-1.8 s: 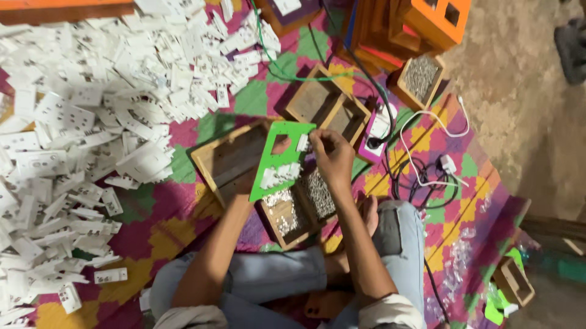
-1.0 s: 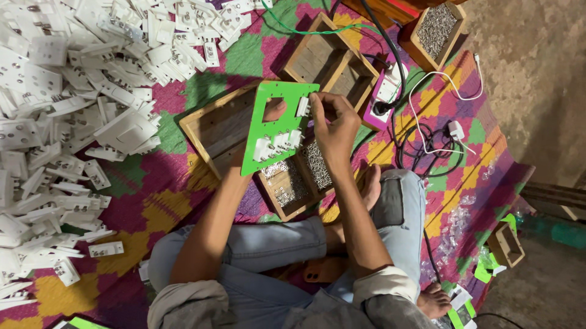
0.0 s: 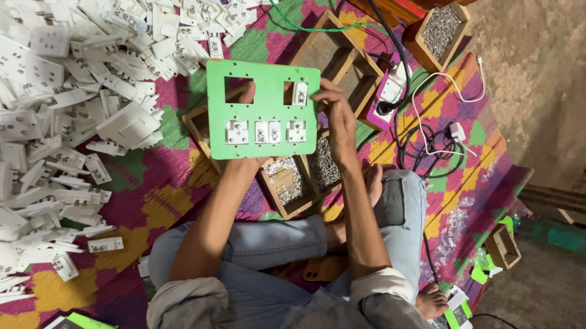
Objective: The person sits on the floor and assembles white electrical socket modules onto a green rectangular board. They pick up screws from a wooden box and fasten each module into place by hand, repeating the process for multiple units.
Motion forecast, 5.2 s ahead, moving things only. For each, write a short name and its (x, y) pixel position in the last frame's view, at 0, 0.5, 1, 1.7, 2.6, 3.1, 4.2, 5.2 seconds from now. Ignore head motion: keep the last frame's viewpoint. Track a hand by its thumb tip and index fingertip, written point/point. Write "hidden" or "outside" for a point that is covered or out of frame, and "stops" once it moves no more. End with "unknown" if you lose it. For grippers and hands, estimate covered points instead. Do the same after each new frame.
green switch board with white modules: (263, 109) (267, 110) (267, 110) (267, 110) (268, 110) (253, 116) (304, 125) (307, 124)
left hand: (251, 84)/(277, 80) (254, 85)/(280, 79) (253, 86)/(284, 80) (252, 85)/(282, 80) (254, 88)/(280, 80) (252, 91)/(292, 91) (285, 106)/(278, 96) (289, 109)/(280, 102)
right hand: (335, 102)/(316, 91) (339, 108)/(323, 87) (344, 106)/(322, 88) (346, 106)/(323, 87) (344, 108)/(321, 89) (336, 161)/(335, 156) (329, 185)/(323, 174) (290, 134)/(303, 115)

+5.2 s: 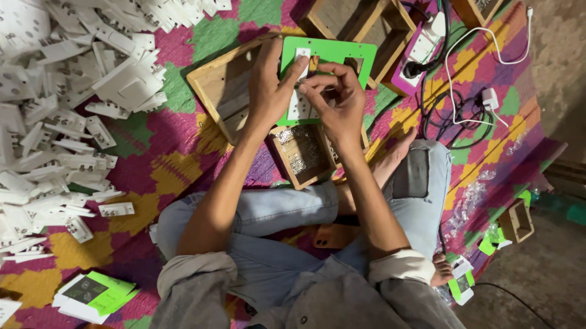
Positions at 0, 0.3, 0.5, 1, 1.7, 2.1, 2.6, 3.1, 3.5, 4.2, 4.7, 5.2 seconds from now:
small metal screw: (299, 84) (298, 83) (300, 85) (303, 88) (297, 85) (297, 88) (334, 102) (343, 127) (356, 137) (392, 149) hidden hidden
right hand: (303, 89)/(319, 67) (303, 86)/(319, 68) (302, 82)/(317, 62) (306, 91)/(317, 76) (298, 91)/(307, 79) (299, 93)/(308, 87) (343, 106)/(346, 96) (350, 130)/(366, 113) (356, 143)/(376, 130) (398, 149)/(396, 141) (348, 152)/(348, 141) (340, 151)/(337, 143)

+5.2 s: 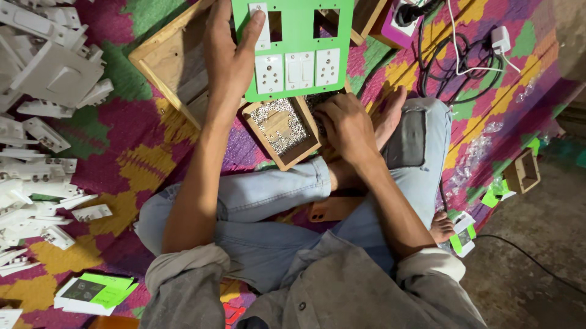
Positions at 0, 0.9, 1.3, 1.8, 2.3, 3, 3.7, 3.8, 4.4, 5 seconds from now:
small metal screw: hidden hidden hidden (316, 111) (304, 85) (264, 49) (262, 56) (260, 55) hidden hidden
left hand: (261, 14)/outside (262, 14)/(248, 8) (263, 13)/(248, 9) (263, 12)/(249, 5) (262, 11)/outside (265, 9)/(252, 5) (246, 3)/(245, 18) (245, 4)/(244, 21) (271, 19)/(253, 17) (273, 17)/(250, 23)
right hand: (324, 118)/(319, 109) (322, 116)/(318, 104) (321, 116)/(322, 107) (321, 111)/(316, 102) (322, 83)/(314, 79) (284, 50)/(274, 39) (275, 58)/(268, 48) (272, 57)/(268, 45) (278, 60)/(278, 49) (272, 64)/(272, 54)

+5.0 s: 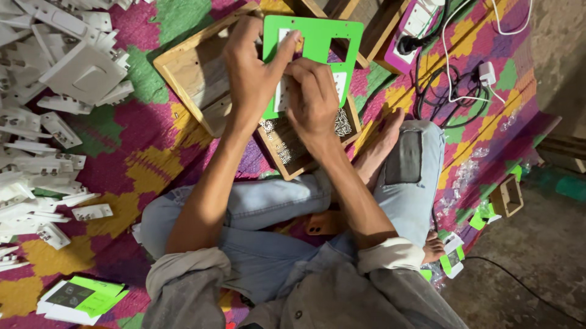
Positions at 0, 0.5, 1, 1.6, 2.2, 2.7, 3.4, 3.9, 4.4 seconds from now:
green switch board with white modules: (310, 66) (309, 66) (312, 76) (315, 77) (313, 79) (314, 76) (309, 72) stops
small metal screw: hidden hidden hidden hidden (340, 125) (306, 91) (291, 82) hidden hidden
right hand: (290, 76)/(292, 66) (332, 106)/(338, 99) (337, 141)/(335, 130) (327, 137)/(329, 129) (342, 129)/(344, 124) (322, 91)/(314, 88) (302, 80)/(304, 74) (292, 73)/(294, 73) (288, 73)/(294, 69)

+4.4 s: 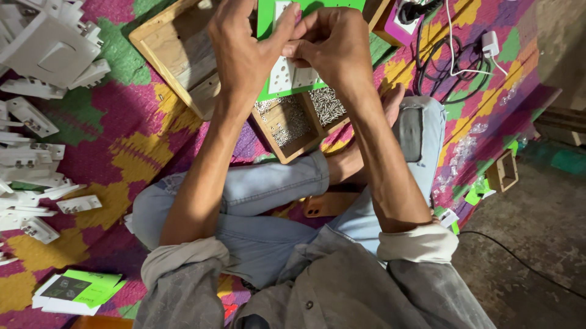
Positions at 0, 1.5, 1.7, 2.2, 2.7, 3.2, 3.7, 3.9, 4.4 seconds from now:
green switch board with white modules: (308, 40) hidden hidden (338, 49) (325, 48) (310, 28) (297, 16) outside outside

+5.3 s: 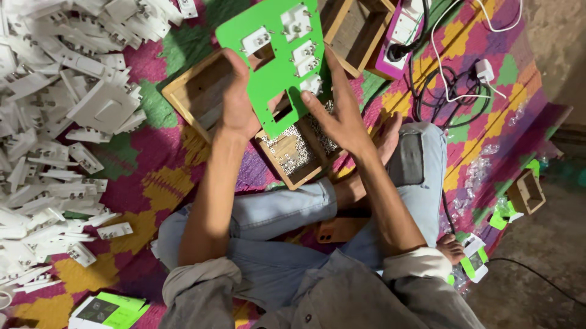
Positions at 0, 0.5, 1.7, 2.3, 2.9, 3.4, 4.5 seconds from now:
green switch board with white modules: (277, 62) (278, 62) (273, 83) (288, 76) (284, 67) (284, 67) (302, 76)
left hand: (229, 52)/(284, 43) (237, 64)/(289, 37) (216, 59)/(247, 56) (232, 52)/(278, 35) (239, 45)/(284, 24) (239, 42)/(282, 23) (277, 56)/(292, 36)
right hand: (303, 95)/(327, 48) (303, 85)/(318, 46) (298, 162)/(295, 148) (299, 159)/(288, 143) (300, 153)/(288, 140) (292, 155)/(281, 144) (315, 52)/(322, 44)

